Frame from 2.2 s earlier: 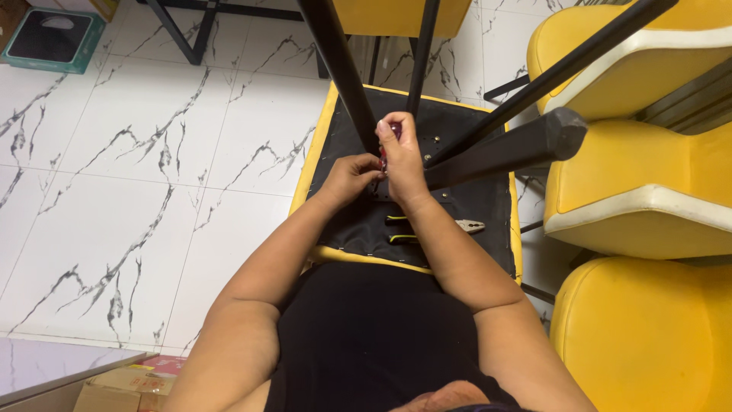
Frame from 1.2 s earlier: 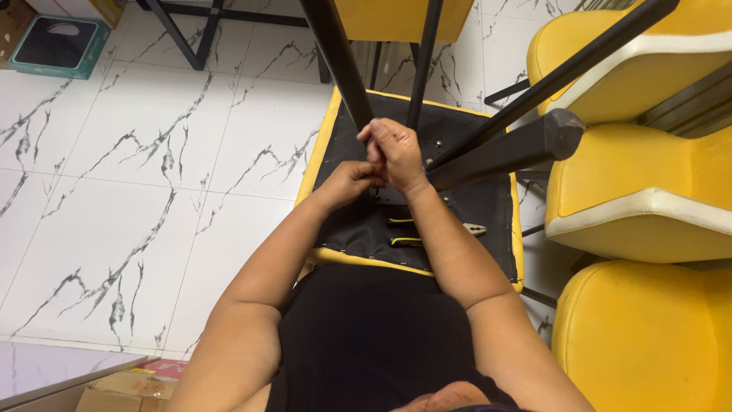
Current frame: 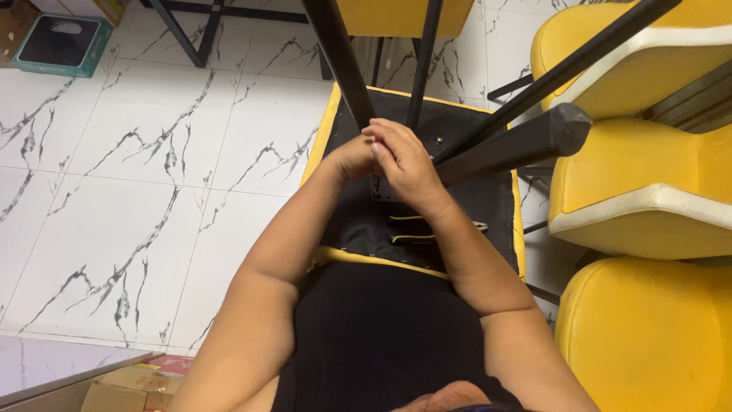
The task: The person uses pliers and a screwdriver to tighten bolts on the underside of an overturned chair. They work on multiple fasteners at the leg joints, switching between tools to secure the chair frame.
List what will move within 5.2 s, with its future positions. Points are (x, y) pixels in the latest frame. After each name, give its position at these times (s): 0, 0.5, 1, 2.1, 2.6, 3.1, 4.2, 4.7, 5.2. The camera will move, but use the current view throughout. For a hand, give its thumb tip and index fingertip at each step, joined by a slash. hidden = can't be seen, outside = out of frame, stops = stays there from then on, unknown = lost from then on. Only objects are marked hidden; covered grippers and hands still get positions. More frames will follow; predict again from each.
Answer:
left hand: (398, 156)/(398, 152) (404, 146)/(405, 144) (407, 164)/(410, 157) (388, 176)/(391, 164) (389, 175)/(393, 166) (387, 173)/(397, 158) (385, 180)/(393, 172) stops
right hand: (378, 146)/(370, 133) (387, 148)/(378, 133) (378, 149)/(370, 136) (373, 163)/(389, 154) (385, 171)/(385, 161) (385, 158)/(389, 150) (379, 177)/(389, 166) (386, 171)/(384, 162) (384, 173)/(386, 164)

